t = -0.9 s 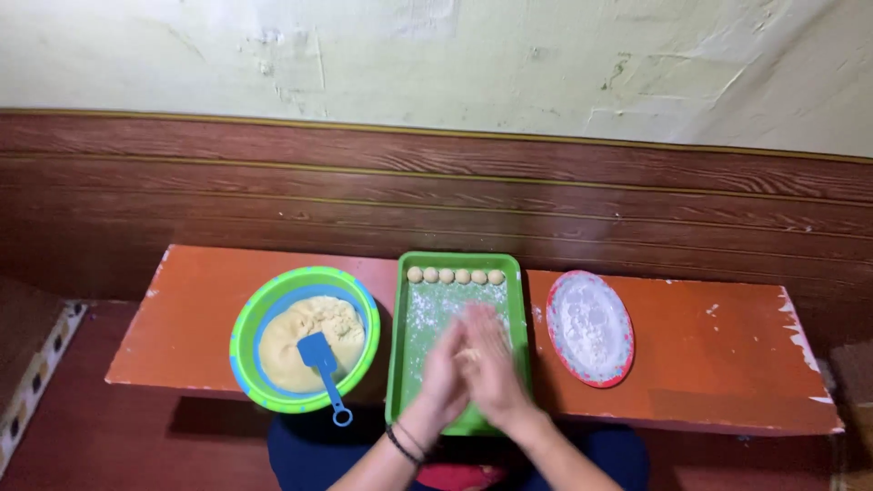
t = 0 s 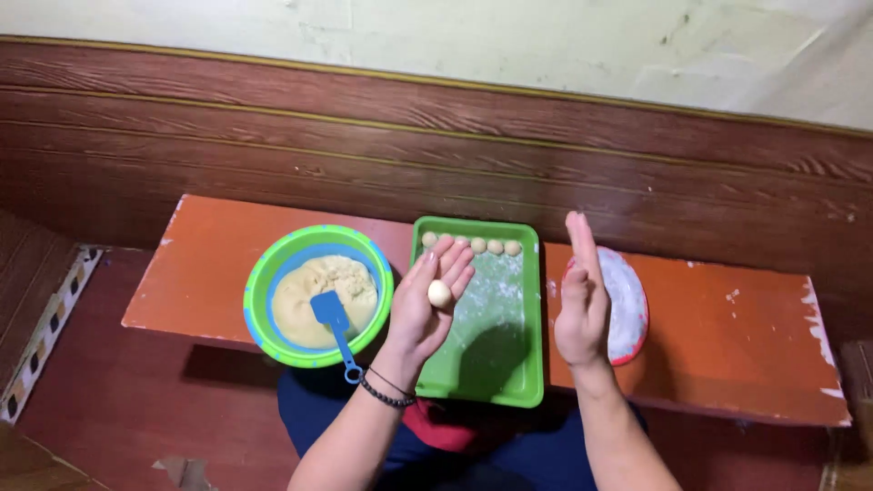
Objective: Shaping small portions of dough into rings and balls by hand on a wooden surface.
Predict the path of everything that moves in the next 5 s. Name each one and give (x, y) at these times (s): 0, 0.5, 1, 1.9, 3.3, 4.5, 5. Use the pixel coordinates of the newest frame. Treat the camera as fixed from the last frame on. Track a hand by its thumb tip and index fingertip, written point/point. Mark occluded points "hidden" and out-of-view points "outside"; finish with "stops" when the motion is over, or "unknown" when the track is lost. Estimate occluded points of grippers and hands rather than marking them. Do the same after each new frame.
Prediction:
small pale dough ball: (439, 292) hidden hidden (467, 327) hidden (414, 301) hidden
left hand: (435, 253)/(450, 240) (476, 309)/(501, 308) (464, 296)/(498, 286) (460, 284)/(491, 277) (478, 302)/(513, 296) (409, 264)/(433, 253) (485, 323)/(500, 299)
right hand: (572, 265)/(579, 218) (475, 322)/(471, 273) (460, 332)/(455, 288) (461, 323)/(463, 276) (468, 326)/(464, 274) (546, 283)/(552, 242) (490, 308)/(491, 260)

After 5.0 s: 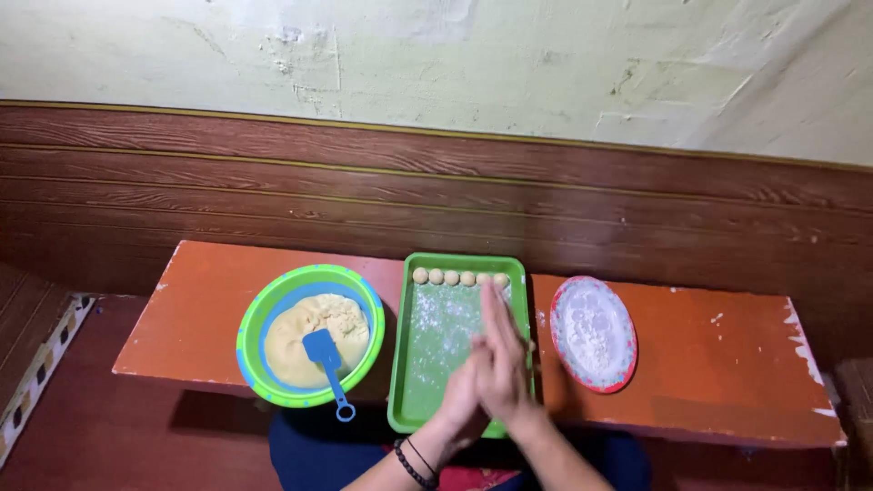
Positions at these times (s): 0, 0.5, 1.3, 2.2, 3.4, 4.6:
small pale dough ball: hidden hidden (464, 330) (449, 340) (444, 318) (418, 284)
left hand: (477, 351)/(492, 327) (451, 321)/(485, 311) (454, 289)/(480, 278) (451, 319)/(462, 299) (430, 335)/(447, 331) (446, 357)/(456, 364)
right hand: (480, 335)/(480, 289) (443, 358)/(446, 308) (514, 327)/(507, 326) (499, 366)/(498, 371) (440, 332)/(443, 310) (421, 303)/(428, 280)

